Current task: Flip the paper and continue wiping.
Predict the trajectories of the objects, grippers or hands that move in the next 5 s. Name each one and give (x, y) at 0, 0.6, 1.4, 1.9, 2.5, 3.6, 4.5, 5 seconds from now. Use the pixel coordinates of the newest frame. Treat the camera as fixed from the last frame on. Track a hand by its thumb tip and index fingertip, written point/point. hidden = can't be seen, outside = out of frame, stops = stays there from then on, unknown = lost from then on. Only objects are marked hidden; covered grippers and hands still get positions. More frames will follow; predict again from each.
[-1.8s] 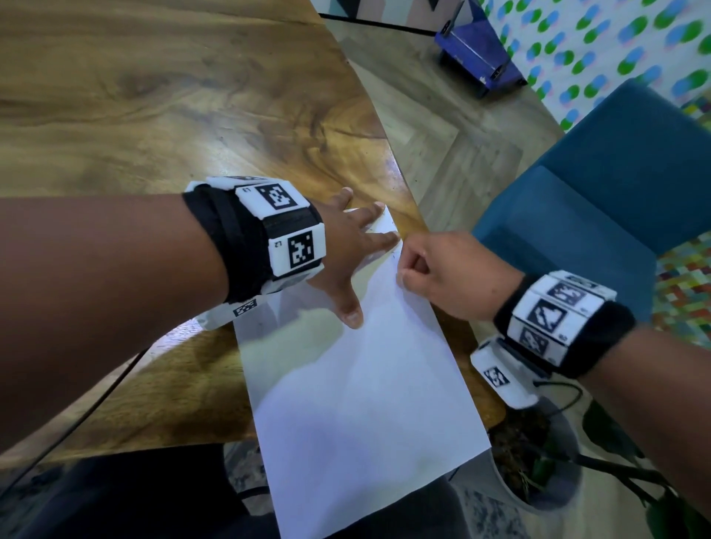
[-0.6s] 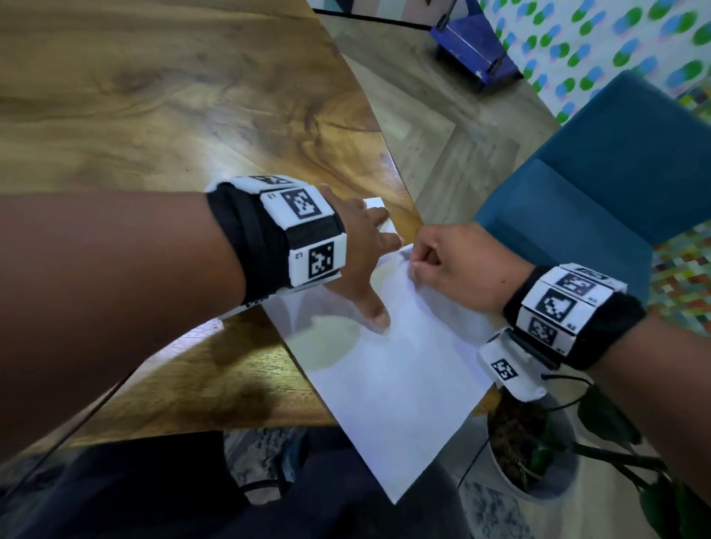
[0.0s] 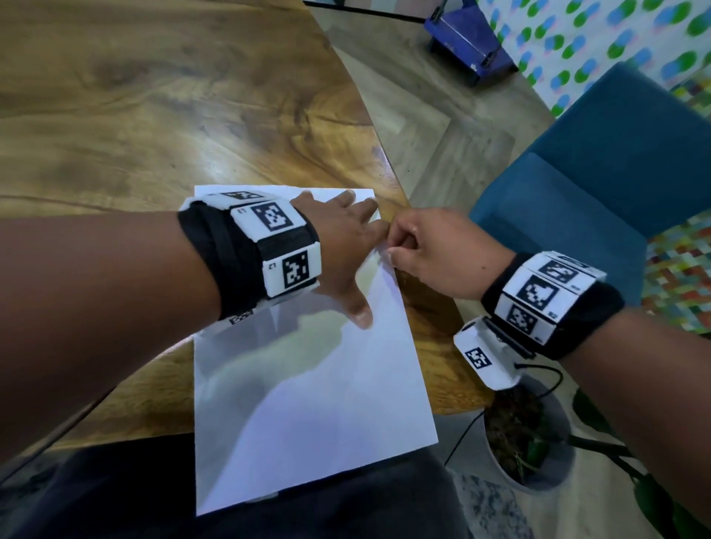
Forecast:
white sheet of paper: (306, 339) (305, 336) (308, 340) (309, 337) (308, 337) (274, 276) outside outside
left hand: (368, 323)/(376, 233) (370, 322)/(384, 219) (338, 325)/(353, 213) (329, 331)/(350, 214) (332, 329)/(340, 208) (239, 154)/(232, 128) outside outside
right hand: (386, 253)/(391, 257) (382, 250)/(387, 256) (377, 250)/(384, 257) (355, 273)/(363, 274) (346, 257)/(352, 260) (399, 232)/(399, 225) (491, 17)/(527, 64) (448, 93)/(472, 129)

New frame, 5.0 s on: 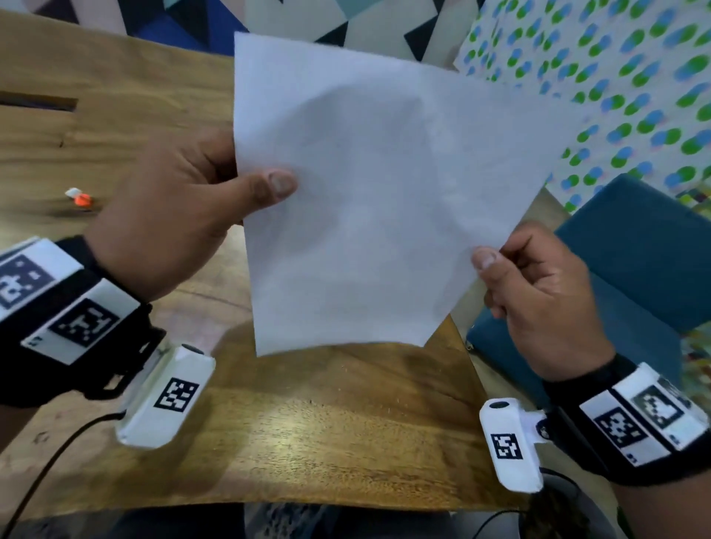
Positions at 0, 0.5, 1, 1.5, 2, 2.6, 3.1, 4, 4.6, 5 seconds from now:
white sheet of paper: (378, 194) (366, 259) (370, 383) (323, 419) (329, 425) (326, 427) (326, 428) (324, 426) (326, 426) (326, 419)
left hand: (286, 176)/(306, 149) (297, 224)/(289, 198) (274, 320)/(268, 259) (340, 375)/(336, 311) (326, 409)/(309, 318) (326, 407)/(308, 315) (325, 409)/(311, 313) (327, 400)/(308, 323) (325, 398)/(308, 325) (324, 393)/(311, 321)
right hand: (482, 246)/(500, 270) (469, 263)/(492, 290) (441, 334)/(431, 335) (421, 328)/(431, 330) (363, 325)/(365, 328) (374, 306)/(375, 314) (388, 296)/(390, 302) (341, 333)/(348, 335) (349, 293)/(354, 294) (345, 363)/(351, 362)

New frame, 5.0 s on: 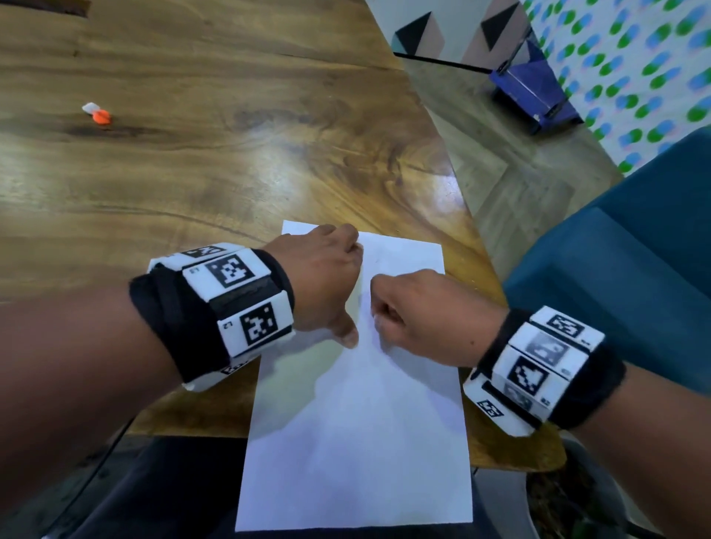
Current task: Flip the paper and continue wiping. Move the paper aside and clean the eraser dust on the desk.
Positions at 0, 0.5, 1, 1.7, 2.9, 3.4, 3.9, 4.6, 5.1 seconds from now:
white sheet of paper: (359, 367) (363, 369) (338, 282) outside (159, 218) (39, 250) (169, 166) stops
small white eraser: hidden (450, 266) hidden hidden (327, 204) hidden hidden (85, 254) (85, 254)
left hand: (357, 341)/(344, 266) (316, 275)/(281, 235) (323, 171)/(312, 157) outside (90, 188)/(92, 186) outside (237, 285)/(234, 244) (382, 279)/(378, 288) (368, 230)/(373, 243)
right hand: (381, 312)/(386, 312) (449, 262)/(446, 260) (471, 263)/(467, 259) (543, 130)/(552, 156) (297, 209)/(290, 204) (36, 254)/(34, 230) (297, 331)/(278, 341) (463, 231)/(426, 257) (457, 215)/(426, 244)

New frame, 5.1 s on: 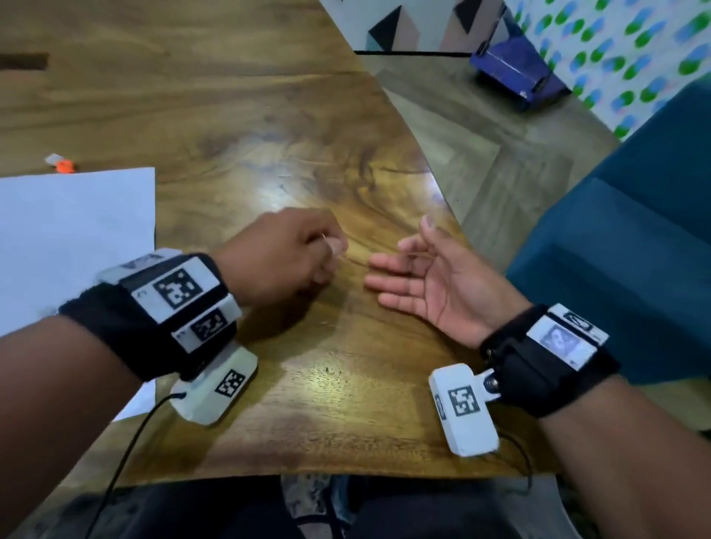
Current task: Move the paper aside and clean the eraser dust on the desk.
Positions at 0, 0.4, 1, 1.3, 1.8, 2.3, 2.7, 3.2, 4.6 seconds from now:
left hand: (338, 245)/(344, 257) (284, 250)/(264, 232) (319, 241)/(328, 235) (311, 240)/(301, 240) (353, 291)/(361, 264) (347, 230)/(300, 264) (389, 289)/(361, 239) (454, 263)/(423, 247) (485, 345)/(464, 382)
right hand: (424, 218)/(398, 251) (346, 227)/(308, 258) (321, 283)/(279, 337) (409, 190)/(365, 217) (450, 215)/(401, 239) (359, 223)/(316, 251) (425, 164)/(404, 169) (451, 240)/(433, 225) (463, 188)/(437, 222)

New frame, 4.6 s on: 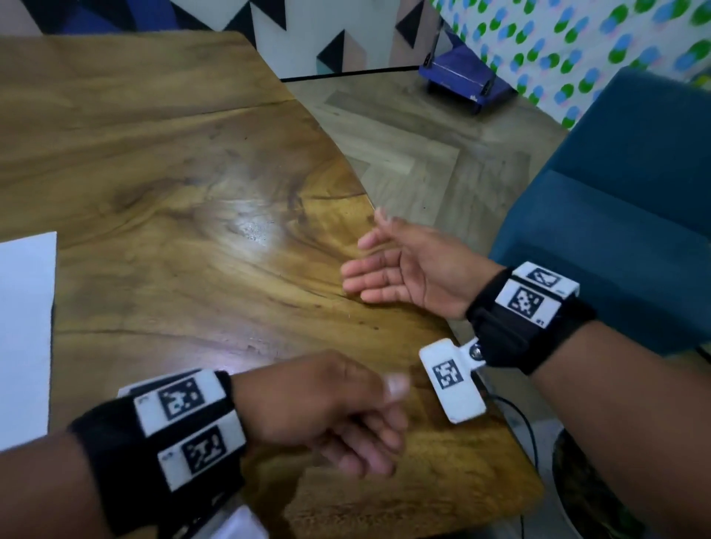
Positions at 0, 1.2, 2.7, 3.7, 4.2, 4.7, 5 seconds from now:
white bin with clear plastic liner: hidden hidden (466, 392) (469, 316) (460, 313) (471, 314) (472, 316)
left hand: (413, 388)/(404, 429) (337, 239)/(330, 233) (364, 336)/(350, 236) (436, 342)/(371, 270) (479, 348)/(405, 268) (469, 343)/(396, 267) (453, 343)/(387, 259)
right hand: (377, 214)/(363, 250) (395, 250)/(394, 297) (488, 390)/(496, 401) (500, 304)/(514, 307) (491, 298)/(506, 304) (502, 304)/(518, 308) (503, 305)/(519, 312)

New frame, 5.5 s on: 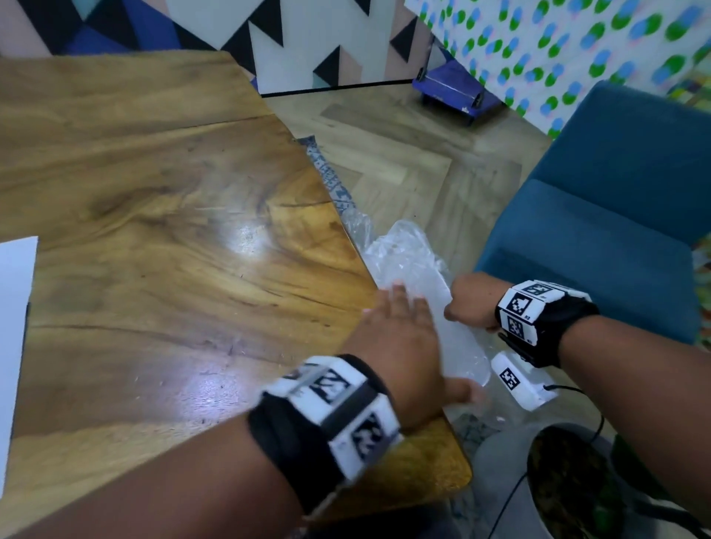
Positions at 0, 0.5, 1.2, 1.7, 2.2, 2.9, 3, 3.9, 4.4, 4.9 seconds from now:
white bin with clear plastic liner: (428, 306) (427, 312) (432, 322) (432, 319) (439, 323) (434, 324) (435, 326) (437, 327) (437, 332) (437, 336)
left hand: (473, 388)/(418, 286) (474, 407)/(421, 304) (436, 401)/(383, 301) (482, 430)/(422, 323) (432, 401)/(373, 305) (354, 351)/(307, 279) (287, 319)/(234, 265) (401, 308)/(352, 243) (367, 327)/(338, 268) (410, 386)/(373, 303)
right hand: (455, 307)/(468, 314) (456, 310)/(469, 317) (461, 313)/(475, 321) (464, 311)/(480, 316) (464, 318)/(480, 322) (452, 320)/(465, 326) (453, 319)/(466, 324) (451, 318)/(464, 321) (456, 321)/(472, 321) (458, 324)/(474, 327)

